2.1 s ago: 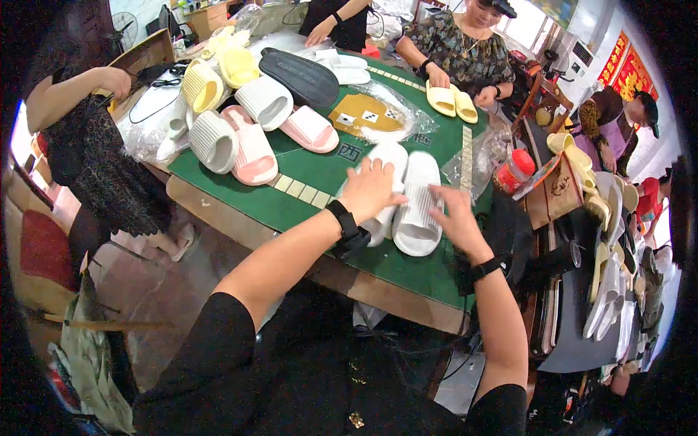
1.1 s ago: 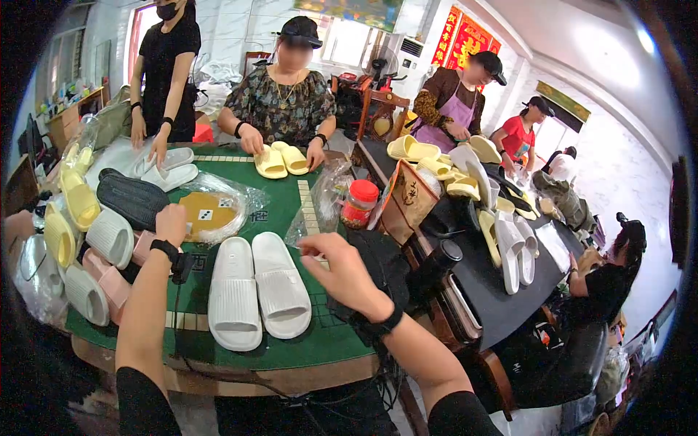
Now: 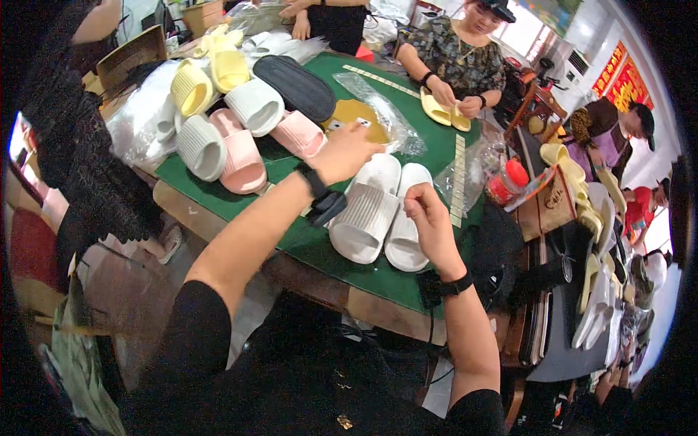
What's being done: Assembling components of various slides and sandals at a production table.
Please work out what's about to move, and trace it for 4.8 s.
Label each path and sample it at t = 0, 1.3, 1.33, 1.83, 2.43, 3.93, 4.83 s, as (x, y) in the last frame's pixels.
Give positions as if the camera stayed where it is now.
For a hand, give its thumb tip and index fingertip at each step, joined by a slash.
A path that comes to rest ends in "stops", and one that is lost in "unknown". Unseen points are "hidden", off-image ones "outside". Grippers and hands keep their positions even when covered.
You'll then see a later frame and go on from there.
thin clear plastic tie: (406, 196) (400, 177) (398, 179) (384, 203) (397, 204) (437, 196) (418, 224)
left hand: (368, 161)/(380, 151) (369, 190)/(371, 185) (368, 195)/(370, 190) (364, 234)/(369, 229) (386, 238)/(389, 236) (417, 245)/(415, 241) (405, 256)/(409, 250)
right hand: (405, 204)/(407, 203) (428, 166)/(428, 163) (423, 168)/(424, 165) (397, 198)/(393, 198) (398, 187)/(396, 185) (455, 164)/(454, 163) (422, 227)/(419, 228)

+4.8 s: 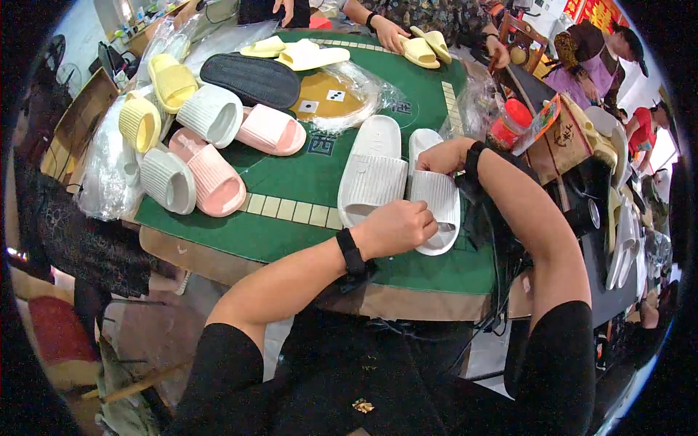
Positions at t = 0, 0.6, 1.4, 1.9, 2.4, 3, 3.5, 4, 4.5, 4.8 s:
thin clear plastic tie: (425, 193) (432, 200) (399, 170) (409, 180) (405, 179) (406, 179) (407, 180) (397, 184) (386, 188) (386, 186)
left hand: (420, 233)/(423, 227) (436, 247)/(438, 236) (396, 170)/(398, 170) (390, 167)/(393, 169) (388, 169)/(396, 169) (385, 168)/(394, 170) (394, 171)/(400, 169) (392, 183)/(393, 186) (382, 184)/(381, 186) (380, 184)/(379, 184)
right hand: (430, 193)/(427, 195) (421, 198)/(416, 199) (405, 172)/(402, 172) (420, 185)/(421, 186) (410, 191)/(413, 191) (409, 191)/(412, 193) (413, 191)/(416, 192) (397, 195)/(398, 195) (390, 193)/(390, 194) (389, 194)/(390, 196)

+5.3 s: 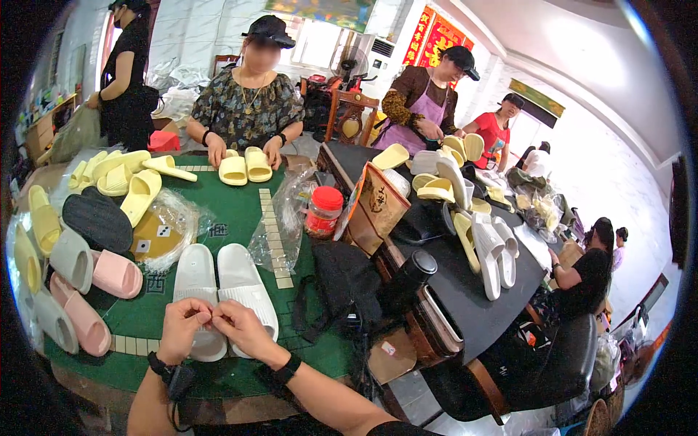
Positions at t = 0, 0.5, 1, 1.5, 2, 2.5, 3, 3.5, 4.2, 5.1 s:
left hand: (208, 315)/(209, 316) (207, 312)/(209, 314) (207, 313)/(209, 314) (207, 310)/(208, 309) (209, 312)/(211, 314) (208, 310)/(208, 311) (215, 311)/(217, 308) (212, 313)/(214, 313) (205, 308)/(206, 310) (224, 306)/(218, 287)
right hand: (214, 319)/(217, 320) (214, 315)/(218, 316) (214, 314)/(217, 314) (215, 312)/(219, 310) (218, 313)/(220, 308) (216, 313)/(219, 307) (223, 313)/(226, 309) (220, 316)/(222, 310) (217, 311)/(219, 308) (240, 285)/(244, 273)

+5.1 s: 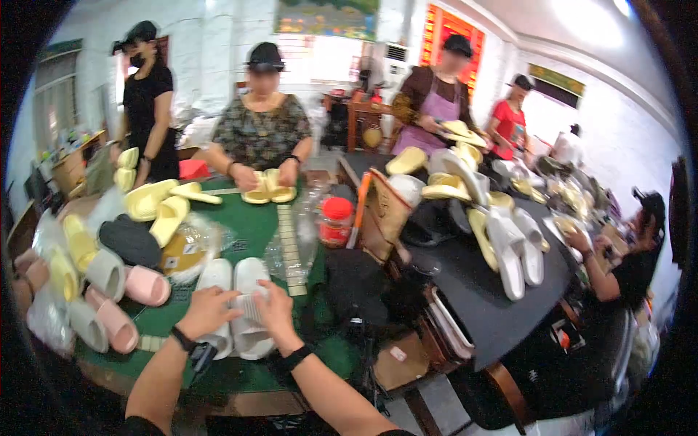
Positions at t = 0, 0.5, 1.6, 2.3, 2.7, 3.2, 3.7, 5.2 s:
white ribbed slide sandal: (215, 305) (168, 294) (110, 238) stops
white ribbed slide sandal: (252, 307) (218, 295) (130, 212) stops
white ribbed slide sandal: (506, 251) (506, 251) (506, 251) (502, 234) (539, 222) (213, 263) (187, 331) (214, 330)
white ribbed slide sandal: (530, 245) (530, 245) (530, 245) (529, 239) (561, 201) (304, 231) (264, 320) (252, 318)
left hand: (240, 312)/(235, 295) (213, 308)/(191, 290) (224, 390)/(218, 366) (225, 385)/(218, 366) (223, 384)/(217, 367) (207, 382)/(192, 353) (188, 376)/(169, 345) (246, 320)/(240, 312)
right hand: (256, 293)/(261, 282) (305, 265)/(304, 262) (378, 291)/(394, 249) (507, 226)/(510, 219) (573, 211)/(577, 206) (349, 207)/(348, 187) (266, 306)/(279, 306) (246, 238)/(247, 244)

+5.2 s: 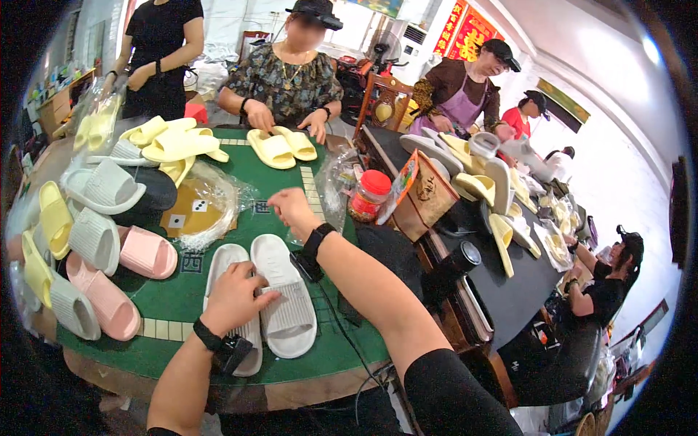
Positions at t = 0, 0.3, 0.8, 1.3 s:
thin clear plastic tie: (263, 205) (314, 164) (471, 158) (418, 159)
left hand: (274, 297)/(264, 287) (270, 293)/(260, 281) (262, 281)/(258, 261) (219, 317)/(214, 295)
right hand: (270, 200)/(270, 207) (321, 161)/(326, 164) (477, 148)/(471, 158) (421, 147)/(419, 154)

